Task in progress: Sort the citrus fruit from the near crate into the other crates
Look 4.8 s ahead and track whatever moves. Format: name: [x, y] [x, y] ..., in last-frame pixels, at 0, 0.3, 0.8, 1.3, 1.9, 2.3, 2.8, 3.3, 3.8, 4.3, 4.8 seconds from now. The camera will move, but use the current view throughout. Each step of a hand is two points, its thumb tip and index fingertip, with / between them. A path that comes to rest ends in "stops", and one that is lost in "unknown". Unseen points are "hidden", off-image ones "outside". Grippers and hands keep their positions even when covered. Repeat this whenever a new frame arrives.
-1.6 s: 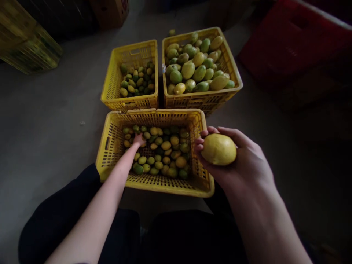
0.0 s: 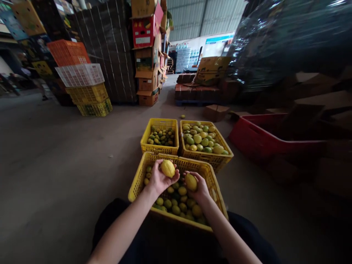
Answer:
large yellow lemon: [191, 182] [188, 181] [175, 170] [179, 158] [182, 160] [183, 158] [182, 157] [180, 157] [181, 158] [179, 155] [177, 159]
yellow lemon: [168, 169] [160, 165] [152, 159] [151, 162] [161, 157] [165, 156] [166, 155] [166, 155] [161, 156] [156, 155] [157, 157]
left hand: [163, 160]/[170, 162] [156, 156]/[160, 155] [148, 153]/[154, 150] [150, 153]/[155, 151] [159, 150]/[161, 147] [159, 150]/[163, 144] [161, 149]/[165, 142] [160, 151]/[165, 148] [155, 147]/[160, 149] [152, 148]/[156, 148] [154, 151]/[160, 147]
right hand: [189, 173]/[188, 171] [187, 172]/[183, 169] [175, 162]/[174, 161] [180, 150]/[177, 147] [185, 152]/[181, 150] [188, 153]/[185, 148] [186, 151]/[185, 147] [184, 153]/[181, 151] [183, 148]/[181, 149] [180, 148]/[179, 149] [179, 152]/[174, 150]

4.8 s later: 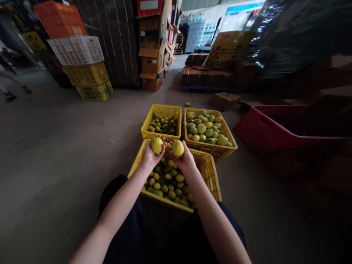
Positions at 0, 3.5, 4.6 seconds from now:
left hand: [154, 139]/[160, 135] [163, 175]/[160, 176] [164, 177]/[162, 175]
right hand: [181, 141]/[175, 139] [201, 154]/[201, 152] [199, 150]/[202, 150]

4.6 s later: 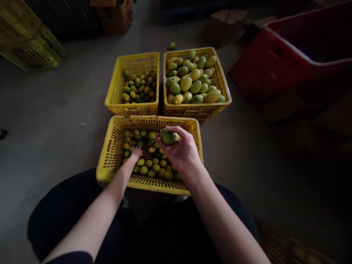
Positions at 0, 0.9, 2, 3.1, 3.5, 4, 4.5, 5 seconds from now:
light green lemon: [169, 136] [138, 160] [128, 132] [129, 123] [128, 128] [129, 129] [127, 133] [125, 149]
small yellow lemon: hidden [110, 141] [114, 126] [113, 118] [110, 116] [110, 119] [118, 124] [102, 133]
left hand: [147, 152]/[145, 150] [105, 138]/[113, 129] [104, 120]/[120, 128] [106, 123]/[109, 121] [107, 122]/[106, 115] [103, 118]/[110, 118] [108, 124]/[117, 116] [94, 127]/[107, 130]
right hand: [168, 129]/[172, 127] [150, 130]/[142, 145] [139, 116]/[129, 125] [139, 125]/[143, 116] [141, 123]/[141, 120] [140, 121]/[137, 118] [140, 124]/[136, 122] [139, 125]/[131, 132]

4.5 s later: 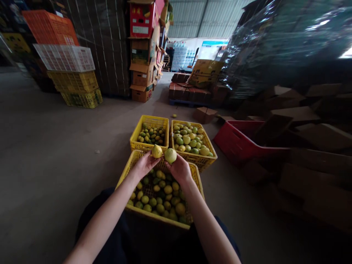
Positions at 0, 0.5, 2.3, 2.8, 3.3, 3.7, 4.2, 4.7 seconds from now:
light green lemon: [171, 155] [172, 159] [181, 170] hidden hidden hidden [250, 188] [250, 188]
left hand: [152, 150]/[156, 147] [149, 149]/[156, 152] [145, 151]/[150, 151] [157, 162]/[159, 164] [157, 160]/[158, 162] [158, 163]/[159, 166] [149, 173]/[148, 175] [138, 166]/[136, 169]
right hand: [175, 153]/[171, 152] [178, 152]/[171, 155] [184, 166]/[182, 166] unknown

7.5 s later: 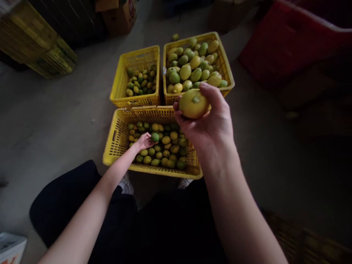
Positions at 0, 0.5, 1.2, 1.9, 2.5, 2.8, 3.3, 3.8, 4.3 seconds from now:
large yellow lemon with greenish tip: [194, 103] [150, 125] [133, 126] [118, 121] [127, 121] [122, 123] [139, 125] [134, 127] [143, 124]
small dark green citrus: hidden [119, 130] [105, 120] [92, 127] [97, 127] [95, 124] [110, 126] [114, 128] [113, 127]
right hand: [201, 84]/[195, 87] [147, 106]/[148, 107] [136, 125]/[135, 117] [122, 102]/[114, 117] [131, 104]/[119, 115] [122, 107]/[118, 119] [144, 114]/[136, 116] [137, 116]/[130, 118] [149, 114]/[140, 115]

